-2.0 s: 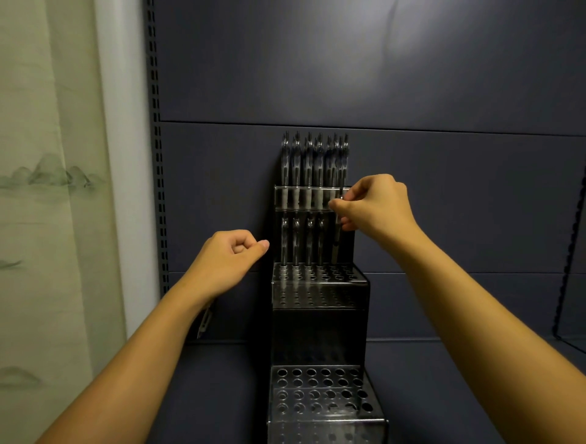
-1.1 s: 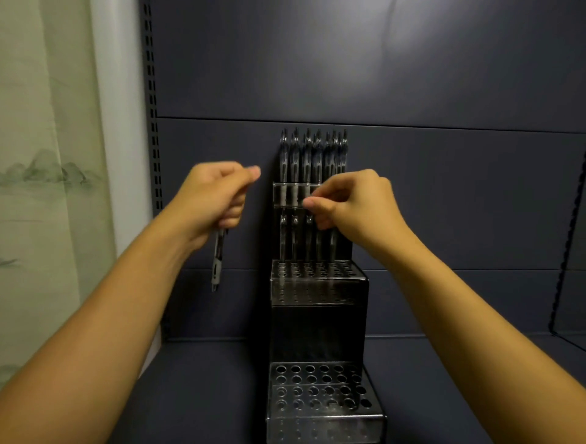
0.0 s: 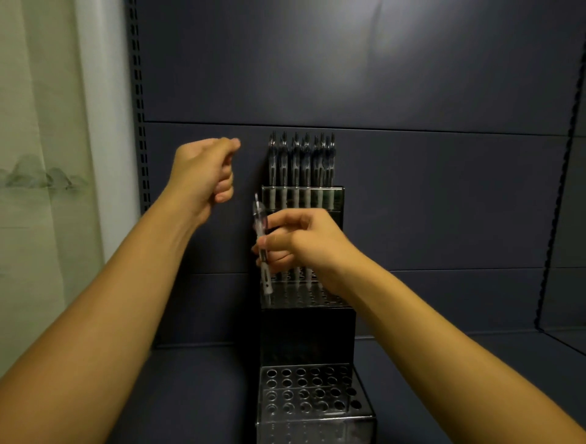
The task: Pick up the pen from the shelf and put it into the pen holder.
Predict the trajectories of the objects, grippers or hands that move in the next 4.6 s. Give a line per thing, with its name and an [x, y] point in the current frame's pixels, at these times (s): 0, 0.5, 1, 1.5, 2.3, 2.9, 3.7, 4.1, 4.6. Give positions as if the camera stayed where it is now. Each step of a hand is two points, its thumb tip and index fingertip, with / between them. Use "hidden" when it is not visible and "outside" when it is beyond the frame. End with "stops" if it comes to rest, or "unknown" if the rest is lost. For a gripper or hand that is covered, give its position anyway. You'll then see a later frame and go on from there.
clear gel pen with grey grip: [263, 247] [330, 221] [337, 223] [336, 237] [334, 247] [334, 247] hidden hidden hidden
left hand: [239, 145]/[225, 161] [244, 247]/[238, 262] [243, 295]/[232, 304] [241, 301]/[236, 308] [231, 302]/[223, 308] [360, 342]/[340, 349] outside outside outside
right hand: [260, 246]/[260, 234] [327, 200]/[336, 207] [334, 211]/[344, 218] [328, 221]/[339, 227] [358, 261]/[369, 266] [508, 362]/[515, 359] outside outside outside

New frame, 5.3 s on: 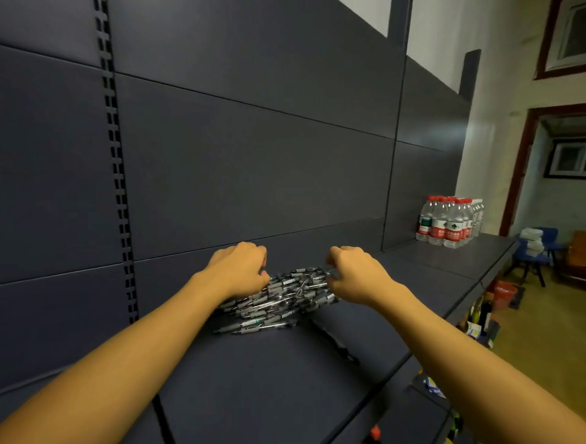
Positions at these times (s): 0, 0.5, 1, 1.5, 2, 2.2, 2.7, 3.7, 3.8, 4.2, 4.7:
bunch of gel pens: hidden [275, 311] [275, 311] [279, 305] [281, 300] [275, 300] [264, 299] [208, 315] [183, 325] outside hidden
left hand: [265, 271]/[261, 266] [275, 278]/[268, 270] [274, 299]/[269, 276] [270, 329]/[272, 285] [267, 311]/[269, 294] [264, 312]/[267, 299] [266, 307]/[256, 299] [190, 317]/[184, 317] [163, 333]/[157, 334] outside unknown
right hand: [333, 276]/[333, 263] [323, 269]/[322, 261] [303, 272]/[302, 268] [303, 274]/[302, 271] [303, 275]/[300, 270] [304, 276]/[300, 269] [306, 274]/[301, 270] [270, 264]/[266, 259] [257, 265]/[253, 259] [174, 290]/[168, 281] outside

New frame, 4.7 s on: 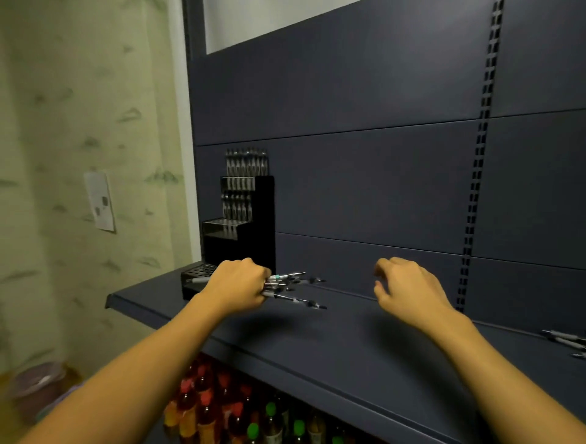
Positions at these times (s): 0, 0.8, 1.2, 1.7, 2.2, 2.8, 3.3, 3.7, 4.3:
bunch of gel pens: [266, 285] [201, 257] [200, 242] [199, 236] [193, 232] [195, 229] [187, 230] [186, 234] [182, 237]
clear gel pen with grey grip: hidden hidden hidden hidden hidden [204, 226] [208, 206] [219, 187] [213, 195]
left hand: [265, 287]/[260, 286] [196, 259]/[196, 256] [193, 245]/[194, 242] [193, 240]/[196, 237] [192, 237]/[192, 235] [199, 234]/[195, 232] [190, 237]/[184, 234] [188, 240]/[184, 237] [184, 243]/[182, 240]
right hand: [375, 277]/[376, 269] [284, 245]/[288, 241] [274, 236]/[278, 231] [264, 237]/[270, 231] [243, 233]/[246, 231] [218, 232]/[217, 226] [224, 197]/[226, 197] [231, 174]/[230, 173] [225, 182]/[217, 180]

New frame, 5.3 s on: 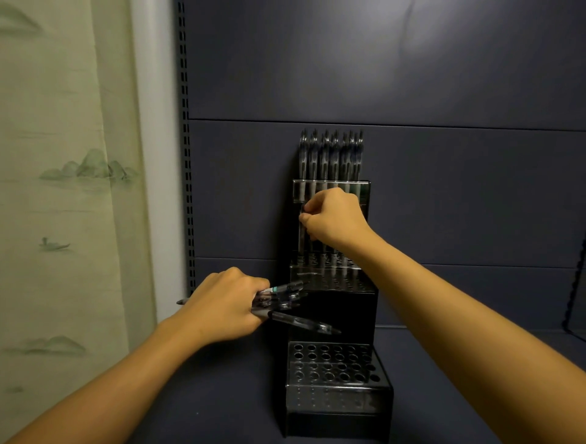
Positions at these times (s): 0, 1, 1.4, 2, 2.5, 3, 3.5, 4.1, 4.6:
bunch of gel pens: [260, 301] [263, 273] [261, 281] [266, 289] [261, 291] [261, 293] [265, 293] [289, 295] [285, 301]
clear gel pen with grey grip: hidden [300, 271] [329, 230] [324, 217] [316, 221] [312, 237] stops
clear gel pen with grey grip: hidden hidden hidden hidden hidden hidden hidden [309, 282] [337, 239]
left hand: [258, 307]/[250, 308] [265, 281]/[256, 288] [269, 286]/[253, 295] [272, 294]/[256, 302] [267, 298]/[252, 305] [267, 300]/[252, 307] [271, 301]/[256, 308] [301, 301]/[284, 307] [299, 306]/[283, 314]
right hand: [305, 213]/[307, 219] [323, 273]/[323, 275] [353, 214]/[348, 215] [328, 188]/[332, 189] [316, 198]/[320, 195] [309, 219]/[317, 221] [314, 231]/[323, 226] [318, 285]/[310, 273] [358, 213]/[352, 217]

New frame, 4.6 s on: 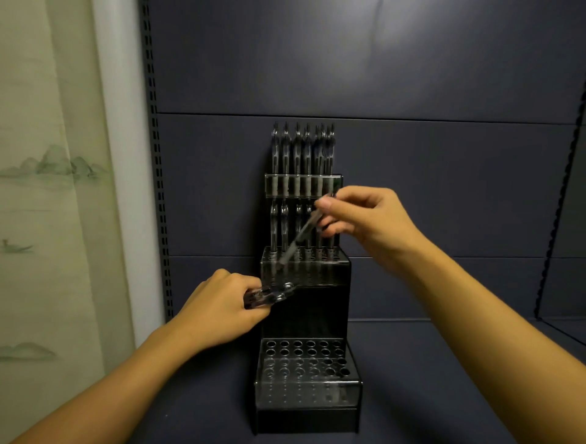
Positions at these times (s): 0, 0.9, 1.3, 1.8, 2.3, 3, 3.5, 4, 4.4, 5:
bunch of gel pens: [256, 298] [250, 300] [247, 302] [248, 303] [258, 293] [268, 289] [263, 275] [260, 216] [252, 202] [263, 223]
clear gel pen with grey grip: [303, 233] [301, 215] [299, 228] stops
clear gel pen with grey grip: hidden hidden hidden hidden hidden [289, 285] [290, 262] [319, 165] [326, 194] [317, 219]
left hand: [271, 302]/[254, 311] [260, 304]/[244, 311] [258, 307]/[242, 313] [258, 308]/[244, 313] [272, 297]/[255, 305] [279, 292]/[263, 301] [277, 280]/[260, 287] [275, 221]/[254, 237] [267, 204]/[244, 222] [269, 233]/[254, 239]
right hand: [323, 206]/[318, 211] [297, 185]/[303, 191] [291, 206]/[301, 215] [290, 214]/[305, 227] [293, 244]/[301, 248] [295, 280]/[304, 287] [308, 249]/[312, 255] [347, 158]/[343, 163] [343, 173]/[335, 175] [321, 195]/[322, 192]

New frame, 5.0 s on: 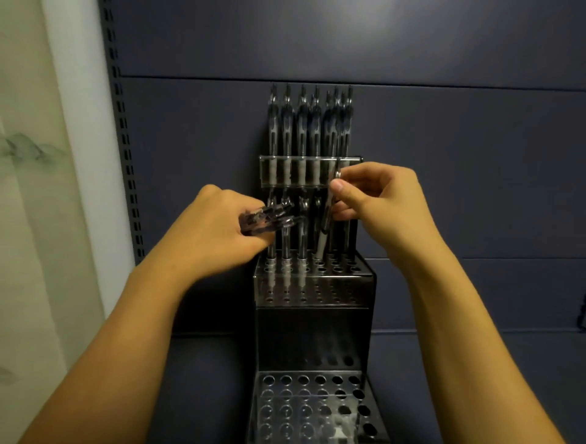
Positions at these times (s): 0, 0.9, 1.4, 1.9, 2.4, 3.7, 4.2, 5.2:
bunch of gel pens: [256, 221] [259, 229] [272, 243] [266, 239] [260, 250] [261, 246] [265, 248] [255, 236]
clear gel pen with grey grip: [329, 215] [319, 233] [317, 232] stops
clear gel pen with grey grip: hidden hidden [282, 238] [296, 209] [364, 193] [336, 230] [331, 226] [331, 226]
clear gel pen with grey grip: hidden hidden hidden hidden hidden hidden [283, 244] [318, 194]
left hand: [264, 234]/[244, 244] [277, 245]/[250, 257] [287, 259]/[270, 265] [279, 250]/[263, 262] [268, 261]/[248, 275] [269, 256]/[246, 271] [278, 259]/[255, 274] [270, 247]/[253, 262]
right hand: [334, 183]/[335, 179] [314, 212]/[328, 220] [277, 249]/[281, 233] [341, 190]/[339, 188] [387, 162]/[376, 154] [334, 215]/[342, 216] [311, 245]/[307, 212] [357, 177]/[352, 164]

